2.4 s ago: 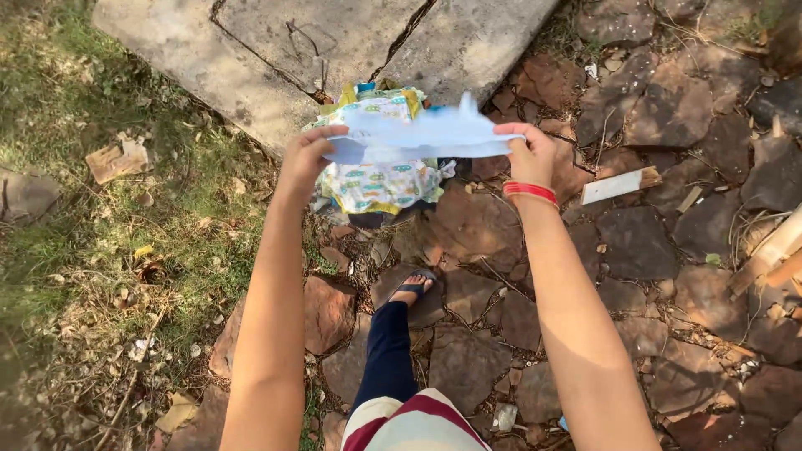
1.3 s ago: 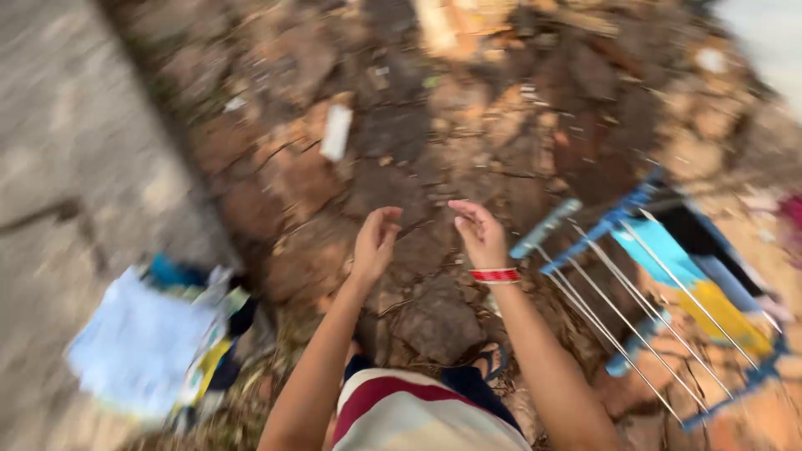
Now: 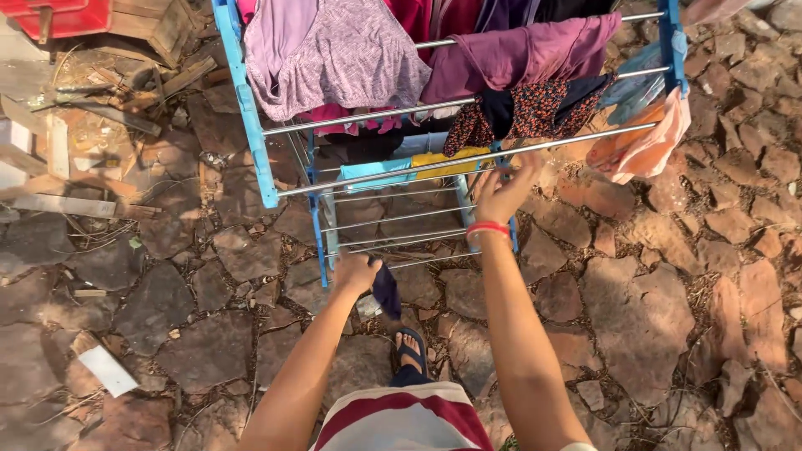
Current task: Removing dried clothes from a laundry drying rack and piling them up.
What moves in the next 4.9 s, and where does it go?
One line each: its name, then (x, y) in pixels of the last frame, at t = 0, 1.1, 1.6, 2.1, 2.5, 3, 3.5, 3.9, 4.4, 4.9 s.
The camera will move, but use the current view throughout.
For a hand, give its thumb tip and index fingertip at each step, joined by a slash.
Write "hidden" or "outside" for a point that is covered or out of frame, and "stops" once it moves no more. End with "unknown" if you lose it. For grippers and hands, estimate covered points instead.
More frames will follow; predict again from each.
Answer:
dark navy underwear: (385, 291) (360, 280) (304, 342) (343, 298) (297, 355) (210, 412) (200, 422) (276, 297) (404, 238) (372, 222)
dark red floral underwear: (526, 110) (424, 287) (361, 320) (344, 251) (328, 314) (223, 360) (206, 361) (321, 268) (461, 187) (435, 169)
lavender patterned underwear: (332, 56) (332, 56) (332, 56) (327, 57) (372, 259) (189, 351) outside (295, 355) (472, 203) (429, 192)
left hand: (381, 268)/(365, 271) (336, 317)/(332, 314) (355, 305)/(351, 280) (340, 254)/(326, 226) (309, 300)/(313, 284) (199, 358)/(211, 352) (228, 375)/(221, 341) (336, 317)/(327, 305) (428, 173)/(421, 173) (413, 144)/(403, 154)
right hand: (504, 168)/(522, 145) (446, 314)/(445, 313) (348, 285)/(348, 279) (405, 120)/(413, 117) (403, 246)/(407, 244) (301, 250)/(292, 229) (264, 336)/(260, 333) (340, 305)/(338, 300) outside outside

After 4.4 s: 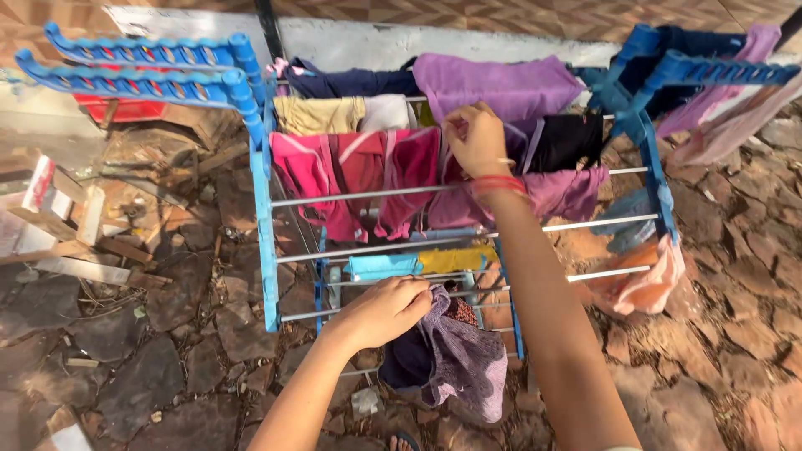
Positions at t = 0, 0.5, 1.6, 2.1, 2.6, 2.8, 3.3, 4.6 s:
dark navy underwear: (403, 360) (375, 337) outside outside (270, 445) (384, 280) (410, 261) (370, 292)
dark red floral underwear: (461, 312) (438, 288) outside hidden hidden hidden hidden hidden
lavender patterned underwear: (464, 361) (429, 334) outside outside outside (422, 299) (451, 247) (368, 216)
lilac pink underwear: (499, 85) (500, 89) (146, 390) outside outside (502, 312) (513, 230) (464, 270)
grey-blue patterned underwear: hidden hidden hidden hidden (493, 79) (493, 79) (477, 91) (435, 171)
left hand: (429, 298)/(423, 294) (417, 267)/(408, 273) outside outside (366, 407)/(352, 388) (436, 177)/(413, 184) (457, 137)/(431, 158) (375, 207)/(382, 181)
right hand: (446, 126)/(449, 120) (450, 95)/(444, 89) (176, 384)/(166, 376) outside (377, 325)/(366, 329) (490, 155)/(481, 162) (532, 61)/(532, 66) (409, 127)/(400, 126)

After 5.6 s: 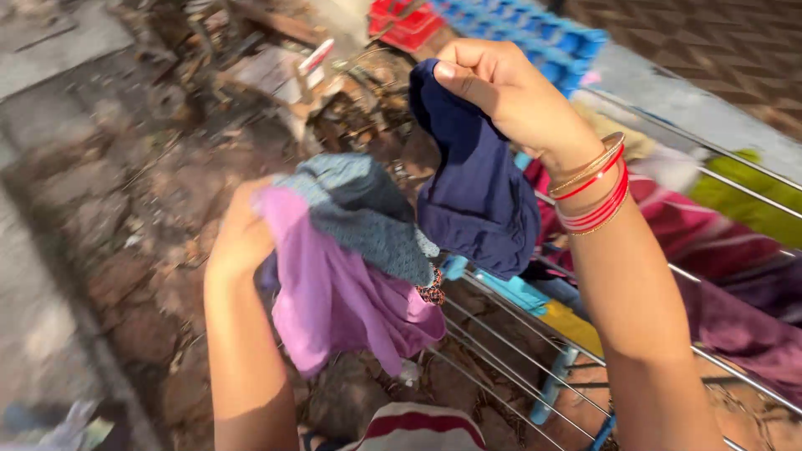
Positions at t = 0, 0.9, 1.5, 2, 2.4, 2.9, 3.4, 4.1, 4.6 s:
dark navy underwear: (267, 278) outside outside outside stops
dark red floral underwear: (431, 288) hidden hidden outside stops
lavender patterned underwear: hidden (300, 426) (120, 439) outside outside outside outside outside hidden
lilac pink underwear: (345, 301) outside outside outside stops
grey-blue patterned underwear: (357, 210) (162, 443) outside outside stops
navy blue underwear: (474, 182) (224, 373) (51, 375) outside outside (24, 338) (48, 367) (115, 315) (88, 368)
left hand: (299, 202)/(305, 200) (192, 439)/(176, 428) outside outside (17, 427)/(67, 398) (105, 333)/(141, 306) (95, 348)/(41, 323) (103, 313)/(128, 282) (60, 356)/(89, 316)
right hand: (447, 57)/(456, 94) (212, 337)/(221, 335) (71, 356)/(84, 355) (32, 390)/(47, 392) outside (74, 364)/(85, 345) (150, 316)/(155, 310) (261, 303)/(247, 292) (286, 279)/(274, 270)

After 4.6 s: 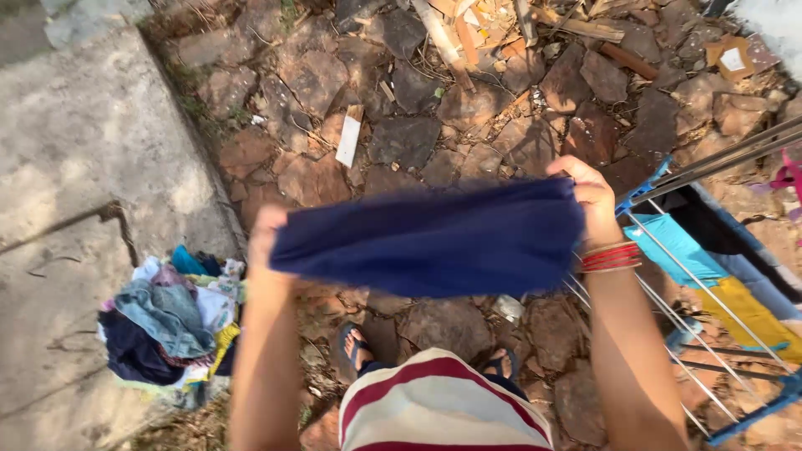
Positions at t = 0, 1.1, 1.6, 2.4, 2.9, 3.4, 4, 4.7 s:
navy blue underwear: (432, 241) (344, 329) (132, 300) (158, 319) stops
mauve underwear: hidden hidden hidden hidden outside outside (617, 286) (444, 216)
left hand: (333, 220)/(353, 186) (235, 377)/(238, 349) (59, 394)/(50, 386) (418, 236)/(427, 221) outside outside (573, 254)/(566, 245) (348, 194)/(356, 185)
right hand: (558, 194)/(553, 180) (348, 266)/(329, 253) (127, 257)/(114, 260) (455, 227)/(458, 210) outside outside (672, 313)/(680, 310) (522, 235)/(524, 218)

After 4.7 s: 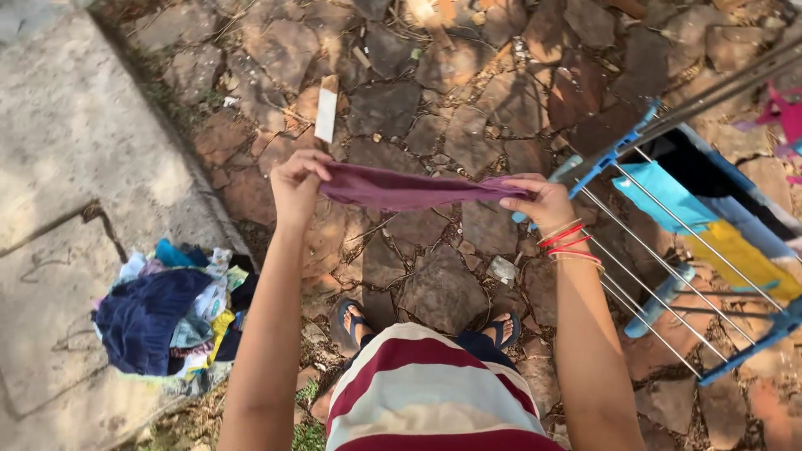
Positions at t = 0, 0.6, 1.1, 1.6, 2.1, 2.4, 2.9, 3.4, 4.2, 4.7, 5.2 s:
mauve underwear: (420, 189) (412, 167) (356, 187) (367, 195) (342, 192) (322, 170) (351, 302) (102, 286) (189, 291) (189, 291) hidden
left hand: (320, 175)/(326, 165) (326, 205)/(326, 144) (305, 201)/(280, 155) (268, 269)/(253, 228) (243, 247)/(250, 234) (200, 238)/(199, 208) (240, 342)/(243, 338) (11, 403)/outside (231, 280)/(226, 259) (495, 212)/(513, 202) outside
right hand: (504, 202)/(505, 183) (507, 156)/(507, 150) (404, 179)/(361, 148) (459, 135)/(438, 140) (417, 163)/(413, 159) (390, 125)/(373, 119) (348, 231)/(347, 235) (44, 247)/(41, 248) (270, 248)/(262, 230) (541, 202)/(543, 190) outside

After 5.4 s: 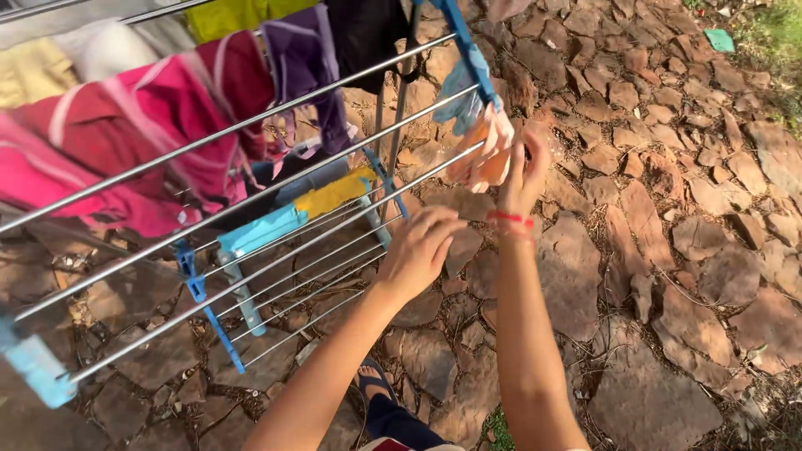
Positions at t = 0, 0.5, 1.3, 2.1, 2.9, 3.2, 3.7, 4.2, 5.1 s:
small peach cloth: (485, 150) (493, 157) (509, 145) (536, 352) (445, 275) (574, 161) (569, 185) (644, 38) (535, 34)
small light blue cloth: (459, 98) (459, 98) (459, 98) (421, 312) (459, 238) (574, 122) (587, 199) (572, 105) hidden
left hand: (450, 238)/(462, 223) (451, 165)/(469, 138) (453, 169)/(465, 151) (485, 300)/(481, 284) (459, 235)/(467, 217) (548, 130)/(558, 103) (572, 111)/(571, 103) (577, 71)/(586, 17) outside
right hand: (519, 145)/(521, 134) (509, 124)/(514, 147) (496, 106)/(492, 93) (524, 302)/(524, 292) (478, 252)/(475, 242) (597, 125)/(595, 113) (546, 152)/(536, 141) (577, 66)/(574, 50) outside

